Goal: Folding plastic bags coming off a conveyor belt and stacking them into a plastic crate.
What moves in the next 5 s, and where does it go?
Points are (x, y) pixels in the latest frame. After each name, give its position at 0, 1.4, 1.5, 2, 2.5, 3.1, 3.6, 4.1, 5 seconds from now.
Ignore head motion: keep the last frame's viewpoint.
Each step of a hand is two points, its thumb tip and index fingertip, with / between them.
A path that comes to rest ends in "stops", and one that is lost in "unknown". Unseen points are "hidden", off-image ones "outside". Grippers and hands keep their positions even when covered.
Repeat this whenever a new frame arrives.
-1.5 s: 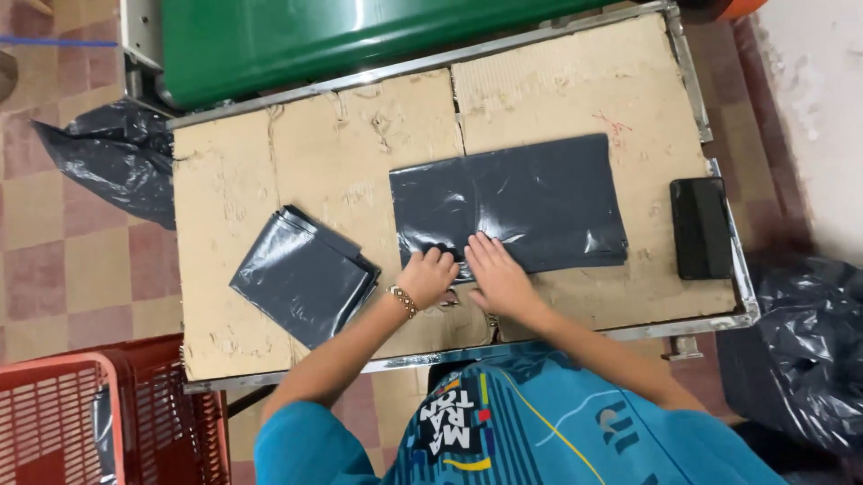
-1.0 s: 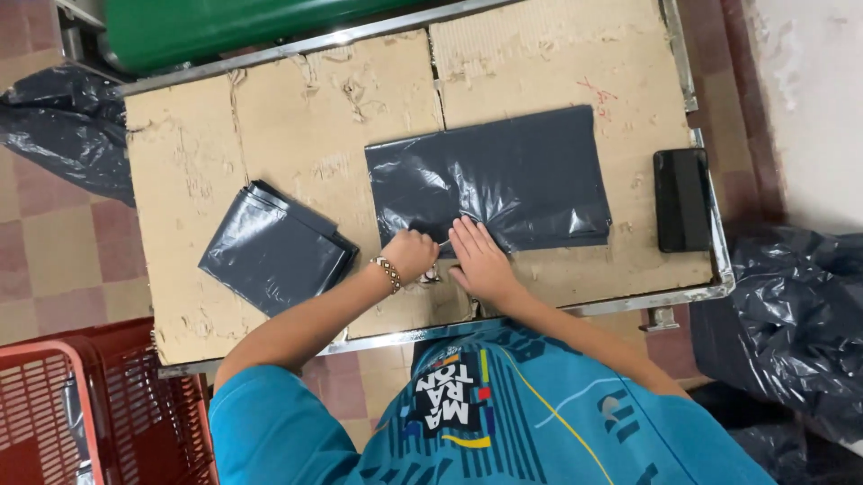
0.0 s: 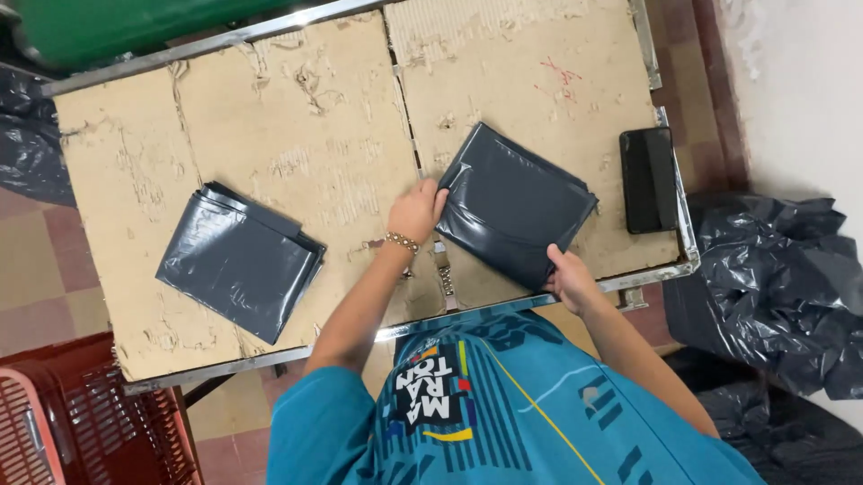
black plastic bag bundle: (516, 205) (474, 219) (474, 219) (474, 219) hidden hidden hidden hidden hidden
black plastic bag bundle: (241, 261) (240, 258) (257, 252) (283, 281) (503, 223) (529, 205) (530, 200) (411, 283) outside
left hand: (450, 194)/(433, 197) (195, 243)/(163, 225) (199, 237)/(174, 229) (198, 282)/(175, 272) (448, 185)/(428, 176) (507, 201)/(473, 159) (487, 170)/(449, 147) (347, 351)/(358, 302) outside
right hand: (547, 240)/(540, 245) (379, 282)/(383, 245) (334, 305)/(345, 274) (348, 298)/(363, 279) (558, 235)/(564, 239) (490, 264)/(516, 218) (484, 264)/(509, 213) (495, 249)/(461, 227) outside

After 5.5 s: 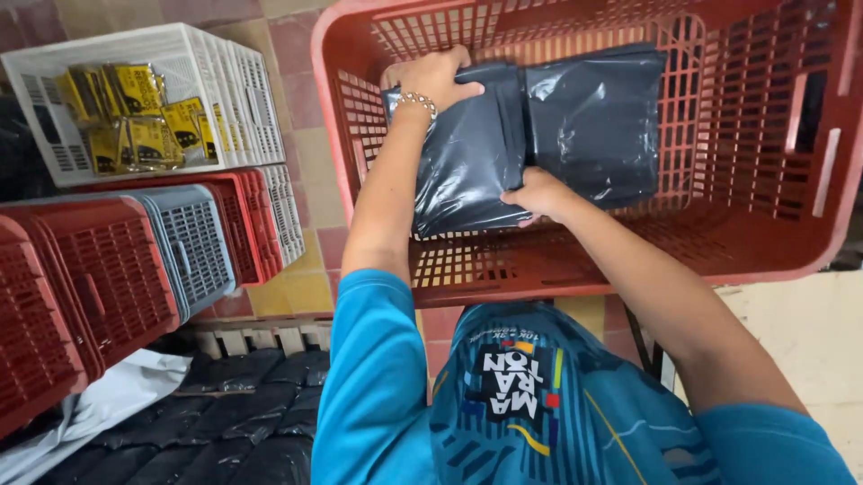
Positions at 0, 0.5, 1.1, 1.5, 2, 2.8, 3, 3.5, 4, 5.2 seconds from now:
black plastic bag bundle: (458, 151) (471, 151) (479, 146) (470, 142) (446, 147) (470, 140) (460, 160) (512, 218) (512, 218) hidden
left hand: (479, 87)/(462, 67) (448, 81)/(472, 62) (460, 67)/(468, 45) (434, 204)/(434, 203) (454, 128)/(469, 97) (455, 119)/(461, 86) (499, 143)/(498, 91) outside outside (847, 475)/(847, 461)
right hand: (499, 197)/(508, 185) (510, 200)/(537, 180) (510, 207)/(531, 196) (513, 211)/(526, 201) (468, 239)/(460, 218) (494, 275)/(480, 251) (648, 347)/(635, 327) outside outside outside

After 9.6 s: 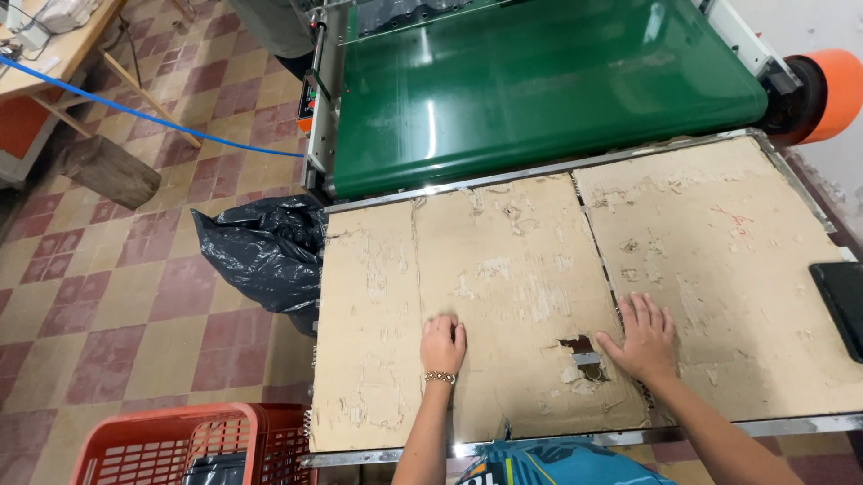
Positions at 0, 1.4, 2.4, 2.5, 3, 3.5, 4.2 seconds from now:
black plastic bag bundle: (411, 9) (411, 9) (411, 9) (411, 9) (411, 9) (411, 9) (439, 186)
black plastic bag bundle: outside outside outside outside outside (629, 43) (635, 182)
left hand: (461, 325)/(457, 326) (507, 349)/(482, 311) (491, 262)/(490, 261) (486, 250)/(484, 250) (468, 203)/(470, 207) (428, 178)/(445, 180) (438, 289)/(443, 297)
right hand: (597, 333)/(621, 298) (597, 333)/(614, 295) (623, 242)/(625, 241) (628, 228)/(627, 229) (632, 175)/(625, 179) (636, 127)/(619, 145) (648, 358)/(668, 391)

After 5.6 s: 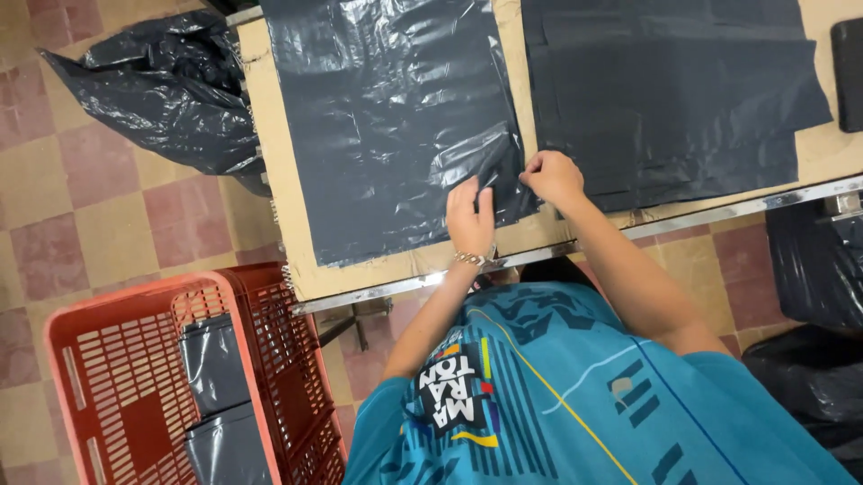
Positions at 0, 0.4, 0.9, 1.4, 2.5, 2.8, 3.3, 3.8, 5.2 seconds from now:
black plastic bag bundle: (394, 108) (400, 104) (391, 102) (386, 111) (407, 126) (402, 45) (418, 61) (411, 57) (420, 132)
left hand: (487, 189)/(481, 184) (536, 213)/(507, 181) (384, 217)/(389, 220) (392, 235)/(389, 220) (333, 390)/(342, 359) (301, 159)/(287, 170) (315, 77)/(310, 78) (308, 72)/(274, 56) (358, 164)/(311, 155)
right hand: (522, 178)/(527, 176) (508, 157)/(525, 145) (501, 179)/(524, 159) (473, 169)/(498, 172) (661, 257)/(616, 242) (587, 60)/(577, 58) outside outside (470, 78)/(482, 36)

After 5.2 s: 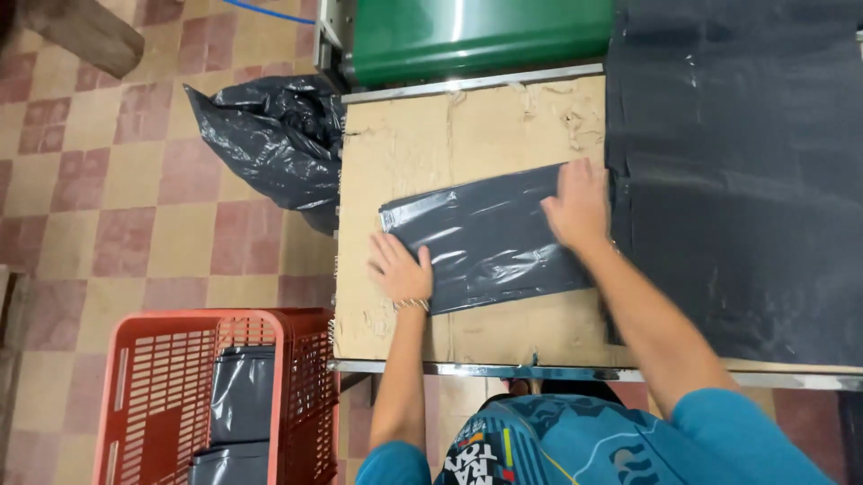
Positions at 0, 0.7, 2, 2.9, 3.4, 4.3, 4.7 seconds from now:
black plastic bag bundle: (492, 238) (483, 312) (478, 283) stops
black plastic bag bundle: (739, 175) (739, 175) (772, 203) (772, 189) (799, 184) (685, 189) (719, 182)
left hand: (427, 249)/(388, 233) (478, 316)/(476, 329) (666, 206)/(622, 213) (617, 264)/(621, 230) (664, 267)/(682, 254) (582, 149)/(556, 135) (699, 178)/(701, 144)
right hand: (547, 197)/(566, 165) (496, 377)/(478, 362) (657, 286)/(666, 284) outside outside (791, 138)/(795, 138) (792, 129)/(815, 120)

